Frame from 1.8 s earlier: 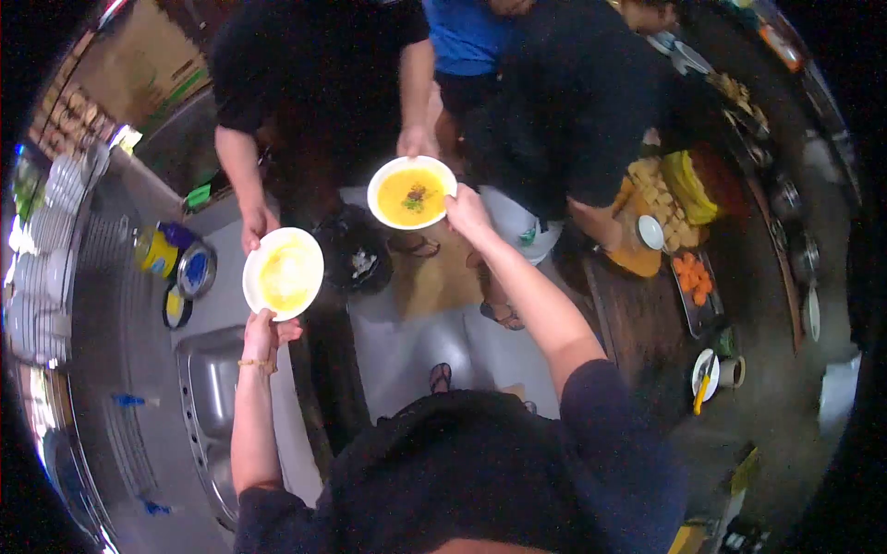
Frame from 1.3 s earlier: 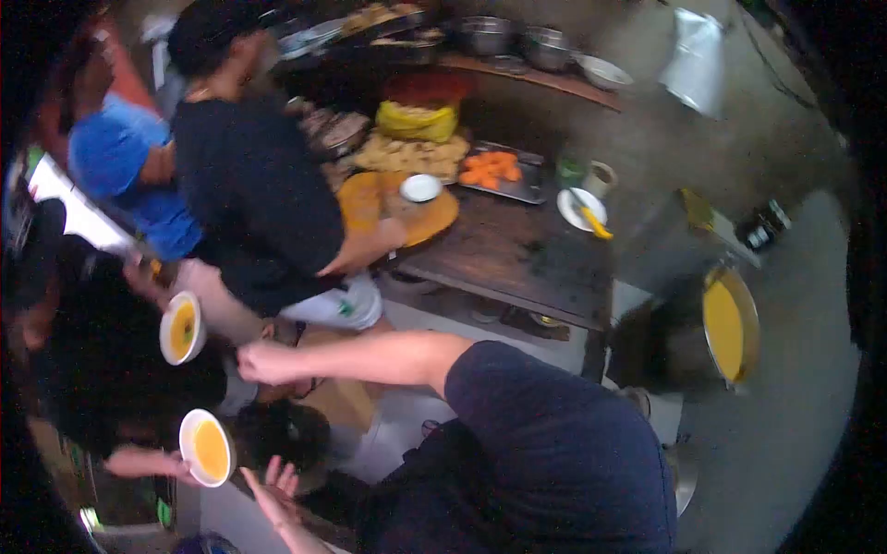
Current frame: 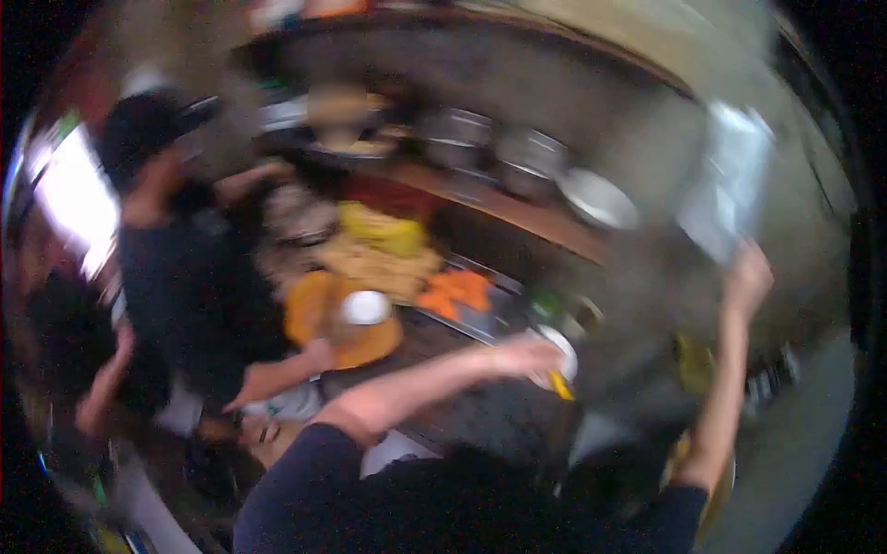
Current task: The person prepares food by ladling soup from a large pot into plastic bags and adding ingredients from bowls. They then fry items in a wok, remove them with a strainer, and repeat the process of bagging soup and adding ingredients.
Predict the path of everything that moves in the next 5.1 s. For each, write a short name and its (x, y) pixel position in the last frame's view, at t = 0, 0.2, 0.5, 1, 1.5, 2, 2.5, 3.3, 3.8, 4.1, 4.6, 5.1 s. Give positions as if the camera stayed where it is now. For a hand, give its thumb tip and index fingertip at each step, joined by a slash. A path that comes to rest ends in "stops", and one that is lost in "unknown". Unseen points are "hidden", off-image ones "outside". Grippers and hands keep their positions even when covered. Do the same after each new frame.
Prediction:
clear plastic bag: hidden hidden hidden (719, 207) (522, 368) (489, 388) (531, 534) outside (440, 537) (394, 499) (469, 351) (543, 333)
white bowl with floral pattern: (599, 199) (599, 199) (599, 199) (599, 199) (599, 199) (599, 199) (599, 199) (599, 199) (599, 199) (599, 199) (599, 199) (622, 257)
left hand: (553, 364)/(564, 354) (506, 383)/(512, 380) (440, 358)/(450, 355) (456, 376)/(464, 371) (519, 350)/(515, 331) (491, 338)/(494, 342) (551, 528)/(547, 535) outside (416, 540)/(408, 530) (392, 488)/(385, 477) (432, 368)/(439, 335) (518, 348)/(523, 309)
right hand: (744, 241)/(742, 237) (754, 235)/(758, 229) (735, 188)/(742, 184) (671, 236)/(671, 223) (499, 429)/(503, 404) (519, 380)/(525, 373) (523, 546)/(547, 534) outside (396, 532)/(404, 524) (425, 495)/(434, 495) (610, 256)/(619, 263) (637, 276)/(647, 265)

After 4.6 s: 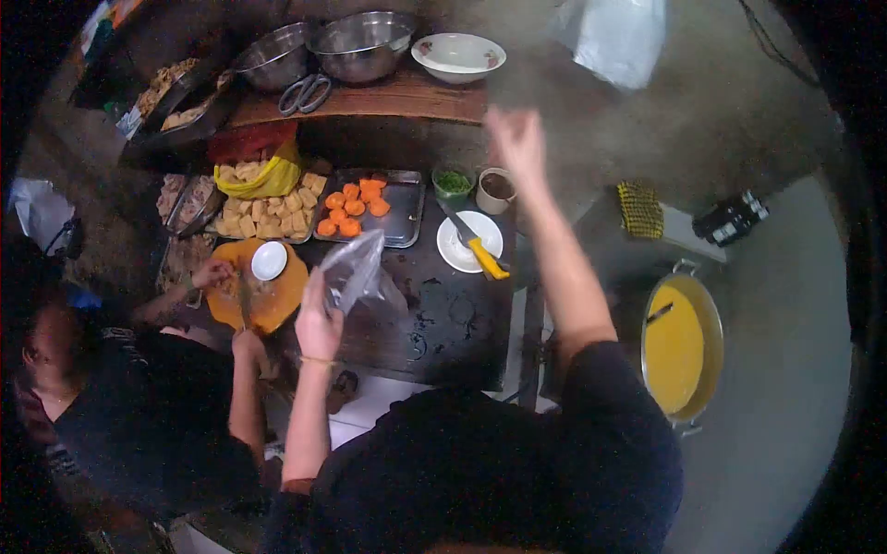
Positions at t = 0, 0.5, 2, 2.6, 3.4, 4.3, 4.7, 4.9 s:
clear plastic bag: (360, 274) (438, 226) (416, 241) (421, 237) hidden (584, 311) (589, 321) (586, 327)
white bowl with floral pattern: (459, 57) (506, 111) (424, 245) (423, 235) hidden (581, 310) (587, 320) (584, 327)
metal spoon: hidden hidden hidden (503, 256) (552, 234) (669, 399) stops
left hand: (330, 307)/(320, 269) (414, 252)/(404, 206) (408, 244)/(409, 241) (395, 223)/(401, 225) unknown
right hand: (488, 113)/(507, 120) (533, 128)/(543, 113) (411, 251)/(430, 225) (505, 238)/(511, 243) (553, 270)/(560, 256) (684, 408)/(681, 404) (679, 408)/(675, 399) (681, 405)/(677, 398)

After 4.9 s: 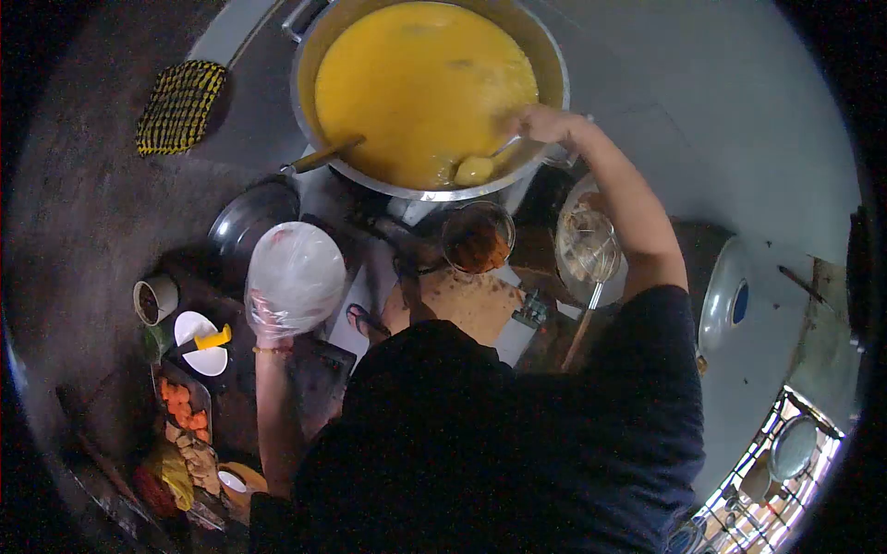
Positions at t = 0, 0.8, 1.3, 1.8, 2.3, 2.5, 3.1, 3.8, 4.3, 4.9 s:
clear plastic bag: (294, 281) (330, 247) (290, 326) (277, 432) (275, 459) (276, 448) (251, 447) (229, 417) (226, 408) (231, 401)
white bowl with floral pattern: (297, 276) (333, 243) (291, 322) (277, 430) (274, 458) (274, 446) (250, 444) (228, 416) (224, 406) (230, 399)
metal spoon: (492, 155) (490, 109) (453, 128) (222, 350) (202, 371) (199, 376) (204, 377) (210, 383) (199, 370) (213, 351)
boiled egg: (474, 170) (455, 121) (411, 134) (207, 353) (205, 370) (204, 370) (204, 370) (194, 386) (220, 394) (224, 386)
left hand: (253, 282)/(267, 265) (293, 243)/(310, 236) (252, 334)/(269, 314) (254, 450)/(262, 428) (262, 479)/(267, 458) (263, 469)/(266, 448) (238, 466)/(245, 445) (214, 431)/(223, 417) (213, 433)/(222, 419) (215, 415)/(225, 402)
right hand: (524, 130)/(509, 125) (531, 95)/(516, 91) (506, 129)/(494, 125) (231, 345)/(229, 340) (216, 367)/(210, 359) (217, 373)/(210, 367) (234, 386)/(214, 373) (224, 385)/(211, 380) (229, 372)/(205, 371) (228, 342)/(213, 343)

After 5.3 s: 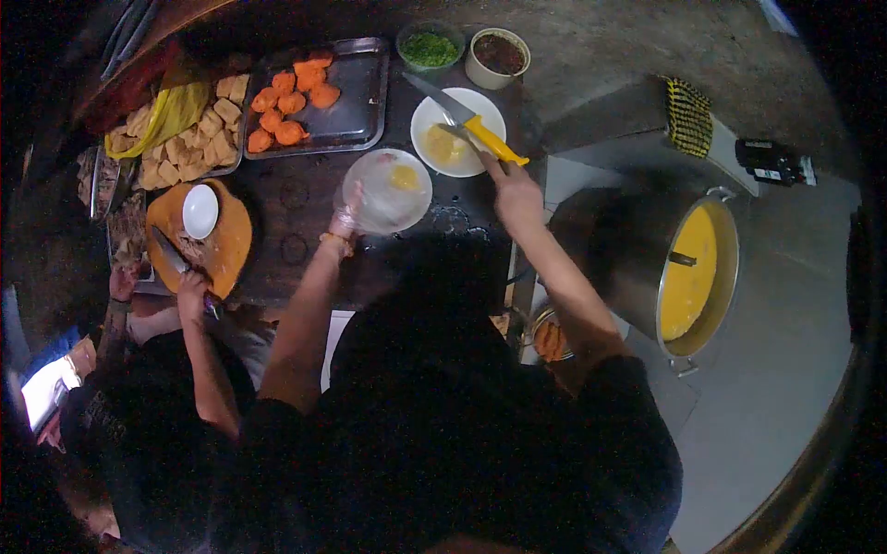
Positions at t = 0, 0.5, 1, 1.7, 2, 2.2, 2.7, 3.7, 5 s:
clear plastic bag: (384, 193) (388, 194) (390, 193) (386, 193) (381, 190) (367, 191) (479, 230) hidden hidden
white bowl with floral pattern: (387, 191) (390, 192) (393, 192) (388, 192) (385, 189) (372, 189) (484, 229) hidden hidden
metal spoon: (467, 140) (465, 159) (465, 137) (427, 169) (433, 152) (491, 171) (708, 345) (695, 341) (717, 330)
boiled egg: (403, 177) (406, 179) (409, 181) (403, 181) (400, 180) (391, 180) (492, 214) hidden hidden
left hand: (360, 178)/(359, 179) (366, 179)/(364, 185) (355, 195)/(360, 201) (361, 183)/(363, 186) (318, 195)/(327, 191) (316, 184)/(333, 169) (474, 208)/(478, 188) unknown
right hand: (506, 180)/(489, 154) (495, 180)/(477, 162) (495, 175)/(484, 146) (477, 212)/(454, 181) (472, 200)/(464, 170) (524, 233)/(519, 200) (706, 365)/(711, 354) (700, 345)/(700, 343) (718, 336)/(717, 334)

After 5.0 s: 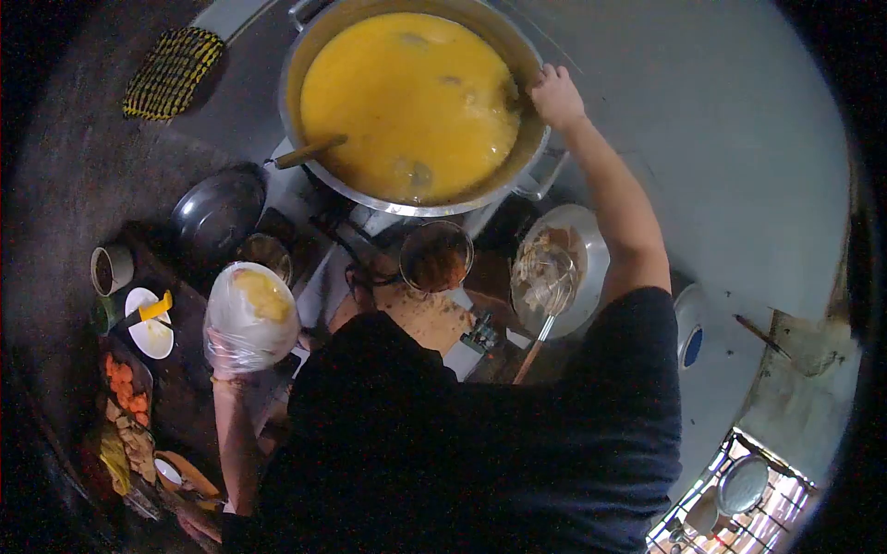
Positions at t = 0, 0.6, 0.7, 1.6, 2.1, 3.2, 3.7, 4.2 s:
clear plastic bag: hidden hidden hidden hidden hidden (131, 385) (123, 366) (120, 377)
white bowl with floral pattern: hidden hidden hidden hidden hidden (130, 383) (122, 363) (119, 375)
metal spoon: (518, 94) (513, 139) (507, 147) (455, 132) (247, 271) (163, 323) stops
boiled egg: hidden hidden hidden hidden hidden (123, 375) (116, 356) (112, 367)
soup-coated food chunk: hidden (501, 158) (496, 166) (420, 157) hidden (130, 376) (122, 356) (118, 366)
right hand: (540, 94)/(540, 91) (541, 118)/(530, 116) (540, 121)/(528, 121) (492, 121)/(476, 121) (291, 288)/(251, 280) (102, 298)/(107, 290) (102, 296)/(104, 296) (110, 310)/(110, 304)

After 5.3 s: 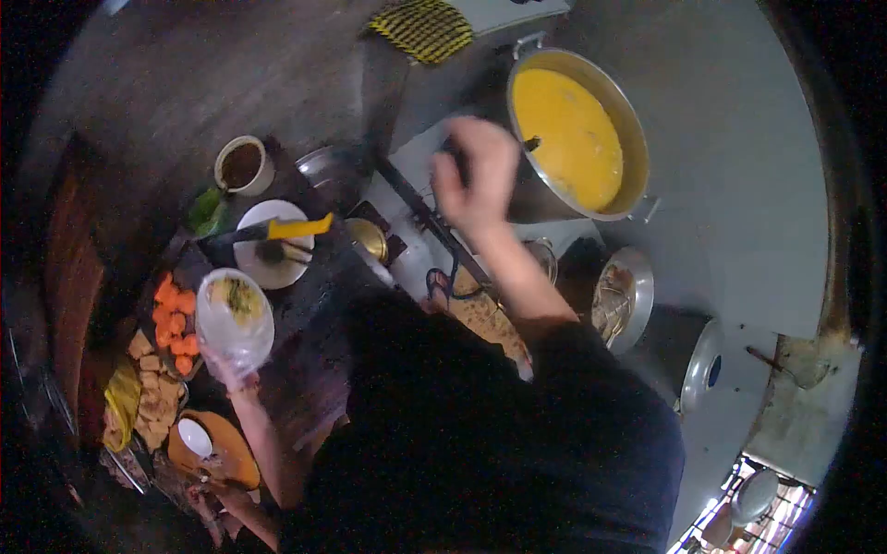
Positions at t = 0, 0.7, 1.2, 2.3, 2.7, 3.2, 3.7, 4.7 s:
clear plastic bag: (234, 325) (372, 229) (418, 137) (512, 94) (521, 100) (554, 97) (523, 78) (565, 92)
white bowl with floral pattern: (236, 320) (373, 223) (423, 133) (518, 94) (526, 99) (558, 97) (529, 78) (570, 92)
boiled egg: (238, 299) (378, 206) (431, 121) (525, 86) (532, 91) hidden hidden hidden
long-handled metal ladle: (531, 144) (580, 89) (692, 194) (687, 169) (711, 173) (735, 193) (686, 169) (728, 178)
left hand: (200, 338)/(204, 318) (345, 224)/(337, 209) (398, 115)/(392, 124) (508, 67)/(489, 85) (514, 70)/(501, 88) (545, 69)/(540, 83) (511, 51)/(502, 66) (552, 66)/(548, 81)
right hand: (439, 157)/(449, 122) (580, 72)/(579, 81) (753, 208)/(744, 214) (751, 191)/(734, 200) (798, 237)/(782, 247) (821, 336)/(802, 332) (760, 186)/(745, 202) (813, 291)/(798, 297)

